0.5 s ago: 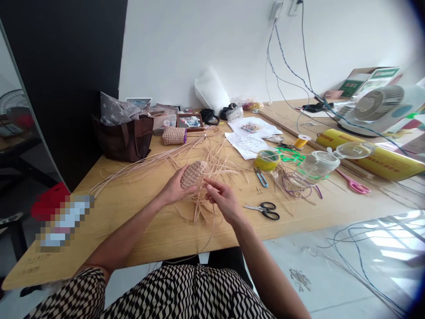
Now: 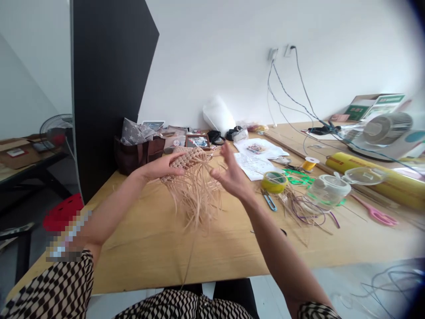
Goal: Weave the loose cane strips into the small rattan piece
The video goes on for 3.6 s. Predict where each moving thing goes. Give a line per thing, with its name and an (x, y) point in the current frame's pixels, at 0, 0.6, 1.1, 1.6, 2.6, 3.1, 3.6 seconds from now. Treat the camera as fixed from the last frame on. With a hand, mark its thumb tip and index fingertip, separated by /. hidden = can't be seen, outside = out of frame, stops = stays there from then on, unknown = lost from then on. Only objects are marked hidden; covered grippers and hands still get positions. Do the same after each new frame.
woven rattan piece with long loose cane strips: (193, 168) (182, 137) (181, 142) (165, 147) (163, 193) (162, 219) (153, 225)
left hand: (187, 173)/(191, 154) (174, 122)/(179, 118) (188, 129)/(189, 128) (144, 137)/(149, 136) unknown
right hand: (207, 174)/(223, 142) (191, 187)/(190, 183) (176, 159)/(199, 123) (220, 157)/(219, 158) (185, 244)/(185, 260) (191, 186)/(177, 192) (173, 203)/(154, 215)

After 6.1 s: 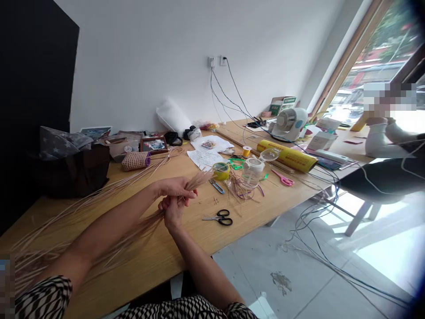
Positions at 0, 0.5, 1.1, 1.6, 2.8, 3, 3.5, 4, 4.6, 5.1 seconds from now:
woven rattan piece with long loose cane strips: (136, 233) (133, 240) (127, 245) (73, 259) (104, 243) stops
black-handled scissors: (220, 218) (220, 218) (220, 218) (217, 217) (208, 217) (209, 214) (212, 215) stops
left hand: (198, 198)/(196, 196) (195, 203)/(189, 204) (198, 195)/(187, 198) (196, 203)/(189, 206) (199, 203)/(199, 208) (199, 204)/(200, 208) (200, 204)/(199, 208) (199, 205)/(202, 208) (201, 207)/(202, 211) (201, 208)/(202, 212)
right hand: (173, 188)/(172, 196) (169, 196)/(172, 205) (169, 201)/(169, 203) (223, 217)/(218, 212) (206, 217)/(206, 226) (204, 214)/(203, 216) (205, 215)/(207, 219) (205, 216)/(208, 218) (209, 219)/(210, 219) (208, 220)/(209, 219)

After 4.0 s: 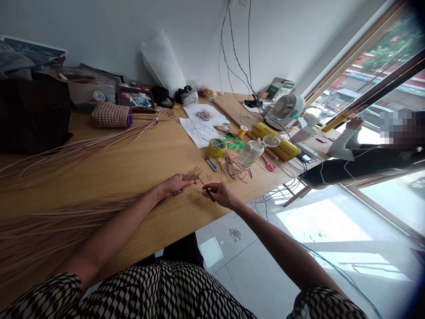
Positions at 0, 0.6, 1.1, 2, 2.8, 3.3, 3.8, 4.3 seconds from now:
left hand: (196, 182)/(196, 184) (198, 184)/(196, 187) (199, 186)/(197, 188) (197, 183)/(196, 187) (198, 184)/(194, 188) (195, 183)/(186, 186) (196, 185)/(192, 188) (197, 184)/(191, 188)

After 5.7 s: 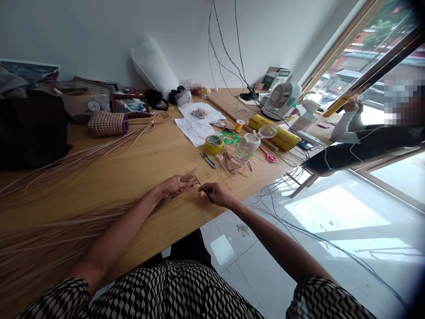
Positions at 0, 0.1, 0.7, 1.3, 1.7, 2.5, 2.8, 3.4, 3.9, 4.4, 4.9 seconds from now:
left hand: (195, 183)/(192, 187) (195, 183)/(193, 187) (191, 175)/(187, 182) (194, 181)/(192, 187) (195, 182)/(195, 188) (194, 180)/(191, 188) (192, 176)/(193, 188) (195, 180)/(192, 189) (195, 181)/(193, 190) (196, 182)/(193, 190) (193, 178)/(189, 186)

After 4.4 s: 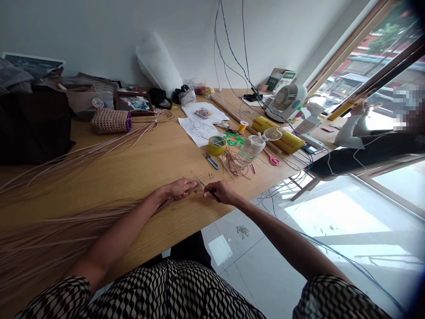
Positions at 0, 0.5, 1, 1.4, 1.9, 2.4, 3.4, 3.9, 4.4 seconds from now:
woven rattan piece with long loose cane strips: (83, 227) (82, 228) (83, 227) (83, 227) (84, 226) (85, 226) (87, 228) (107, 220) (109, 219)
black-handled scissors: (209, 191) (214, 191) (212, 192) (208, 191) (207, 191) (208, 192) (208, 191) (194, 186) (192, 187)
left hand: (199, 183)/(196, 191) (197, 179)/(191, 186) (199, 182)/(197, 185) (198, 182)/(194, 185) (198, 182)/(194, 183) (196, 178)/(191, 181) (192, 173)/(186, 178) (193, 174)/(185, 179) (193, 175)/(181, 180)
right hand: (203, 196)/(207, 196) (209, 197)/(208, 198) (206, 198)/(206, 200) (201, 194)/(206, 199) (199, 193)/(206, 199) (201, 197)/(206, 201) (200, 198)/(203, 193) (191, 189)/(196, 184) (195, 194)/(193, 187)

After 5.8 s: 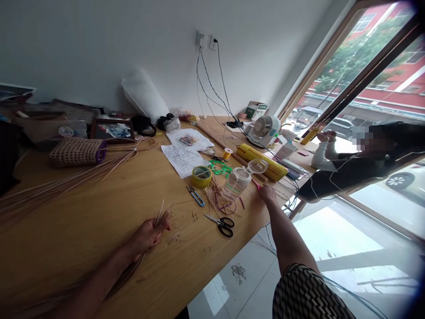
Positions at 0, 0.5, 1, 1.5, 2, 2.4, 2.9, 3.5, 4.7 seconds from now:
woven rattan piece with long loose cane strips: (129, 269) (131, 269) outside outside outside outside outside outside outside
pink scissors: (258, 187) (262, 195) (229, 247) (160, 282) (169, 276) (176, 260) (179, 257) (180, 259) (240, 221)
left hand: (170, 219)/(167, 229) (170, 219)/(168, 229) (176, 233)/(173, 228) (176, 247)/(169, 244) (163, 216)/(166, 227) (168, 220)/(167, 224) (170, 229)/(171, 231) (176, 240)/(179, 241) (169, 219)/(166, 227)
right hand: (260, 187)/(262, 188) (262, 199)/(261, 200) (234, 245)/(223, 240) (173, 261)/(166, 253) (190, 257)/(170, 252) (180, 256)/(179, 242) (188, 256)/(187, 252) (190, 255)/(187, 251) (239, 224)/(237, 215)

